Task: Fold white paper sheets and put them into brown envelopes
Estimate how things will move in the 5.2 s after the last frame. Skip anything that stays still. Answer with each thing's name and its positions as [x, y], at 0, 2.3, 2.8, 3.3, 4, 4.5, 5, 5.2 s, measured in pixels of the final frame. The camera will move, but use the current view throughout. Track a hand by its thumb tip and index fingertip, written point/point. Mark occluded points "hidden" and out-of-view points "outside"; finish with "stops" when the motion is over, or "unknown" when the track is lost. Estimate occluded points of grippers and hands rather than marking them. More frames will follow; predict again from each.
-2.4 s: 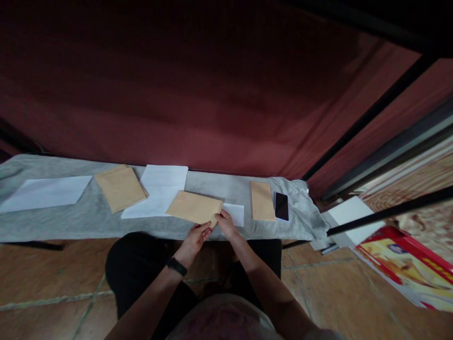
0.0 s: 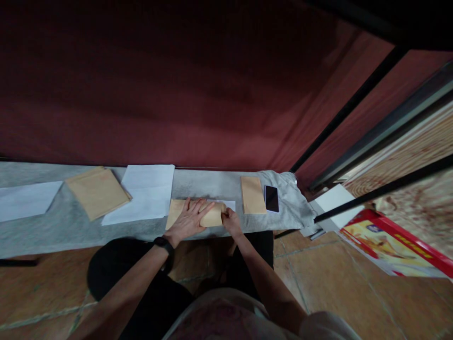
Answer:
brown envelope: [196, 214] [212, 236] [209, 234] [186, 217] [181, 214] [180, 214] [180, 216] [186, 217]
left hand: [205, 225]/[213, 204] [210, 251]/[227, 233] [209, 247]/[226, 231] [190, 226]/[196, 204] [187, 225]/[189, 199] [188, 226]/[188, 200] [188, 227]/[189, 201] [193, 228]/[195, 202]
right hand: [222, 214]/[220, 213] [208, 240]/[208, 224] unknown

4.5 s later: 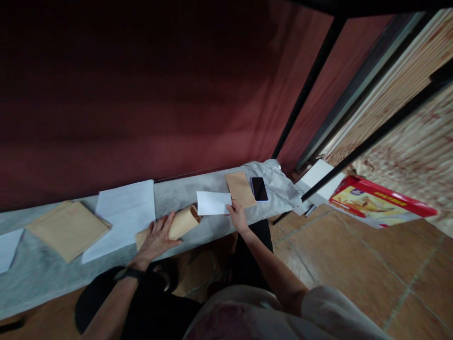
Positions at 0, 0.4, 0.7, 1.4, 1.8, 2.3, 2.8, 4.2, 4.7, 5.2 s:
brown envelope: [168, 229] [168, 231] [174, 230] [183, 228] [183, 228] [185, 225] [187, 223] [202, 204] stops
left hand: [179, 239]/[173, 212] [180, 240]/[175, 213] [185, 239]/[181, 213] [193, 239]/[191, 212] [193, 239]/[189, 211] [194, 237]/[192, 211] [195, 234]/[190, 210] [198, 219]/[198, 217] [193, 219]/[192, 214] [208, 200]/[208, 191]

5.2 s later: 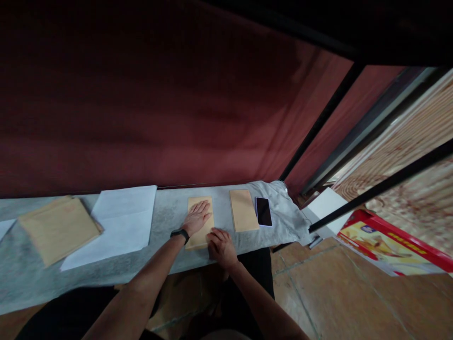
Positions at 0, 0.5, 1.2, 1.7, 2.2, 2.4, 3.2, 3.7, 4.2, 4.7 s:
left hand: [209, 216]/[211, 205] [209, 231]/[211, 218] [204, 251]/[210, 235] [205, 251]/[209, 235] [201, 249]/[207, 239] [200, 249]/[207, 240] [199, 247]/[205, 240] [199, 245]/[204, 239] [204, 258]/[207, 243] [199, 259]/[197, 244]
right hand: [211, 244]/[207, 237] [212, 241]/[208, 234] [203, 210]/[207, 200] [205, 224]/[205, 213] [207, 227]/[204, 217] [203, 218]/[201, 208] [204, 229]/[196, 231] [204, 259]/[202, 245] [207, 258]/[206, 244] [209, 257]/[209, 243]

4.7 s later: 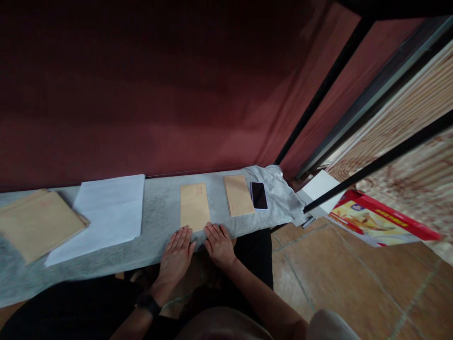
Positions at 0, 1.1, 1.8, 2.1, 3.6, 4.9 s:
left hand: [194, 244]/[192, 230] [204, 222]/[207, 210] [190, 227]/[184, 214] [190, 220]/[188, 208] [209, 201]/[209, 192] [211, 235]/[215, 220]
right hand: [204, 242]/[204, 229] [204, 241]/[203, 228] [202, 240]/[202, 227] [197, 234]/[202, 226] [206, 239]/[205, 225] [220, 227]/[212, 225]

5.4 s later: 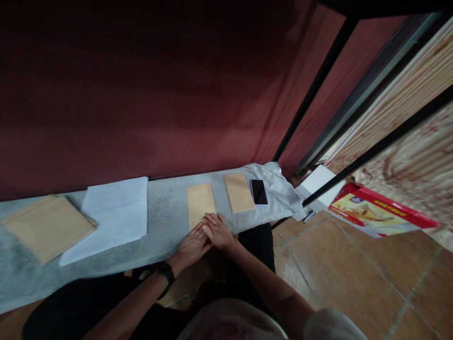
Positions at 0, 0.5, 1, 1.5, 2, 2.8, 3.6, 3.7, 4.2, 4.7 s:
left hand: [211, 245]/[213, 230] [211, 246]/[214, 229] [208, 246]/[211, 232] [200, 247]/[201, 230] [213, 214]/[213, 203] [205, 229]/[207, 215] [205, 241]/[207, 226] [205, 241]/[207, 227] [202, 246]/[199, 229] [212, 232]/[211, 219]
right hand: [204, 228]/[201, 221] [202, 206]/[202, 195] [198, 219]/[199, 209] [210, 241]/[211, 224] [208, 242]/[209, 225] [208, 240]/[209, 226] [213, 235]/[216, 223] [208, 237]/[211, 224] [214, 236]/[215, 224] [213, 236]/[215, 224]

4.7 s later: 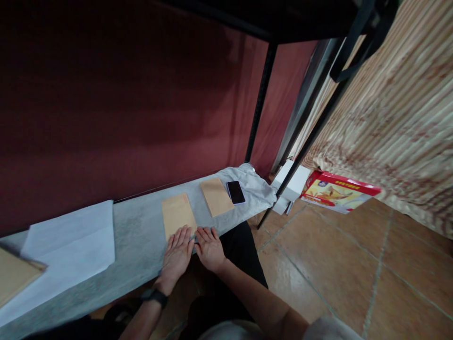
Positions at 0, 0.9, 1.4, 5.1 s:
left hand: [192, 242]/[191, 229] [193, 219]/[189, 209] [191, 223]/[190, 213] [170, 235]/[170, 236]
right hand: [194, 246]/[195, 232] [195, 247]/[195, 232] [196, 247]/[195, 233] [196, 231]/[192, 229]

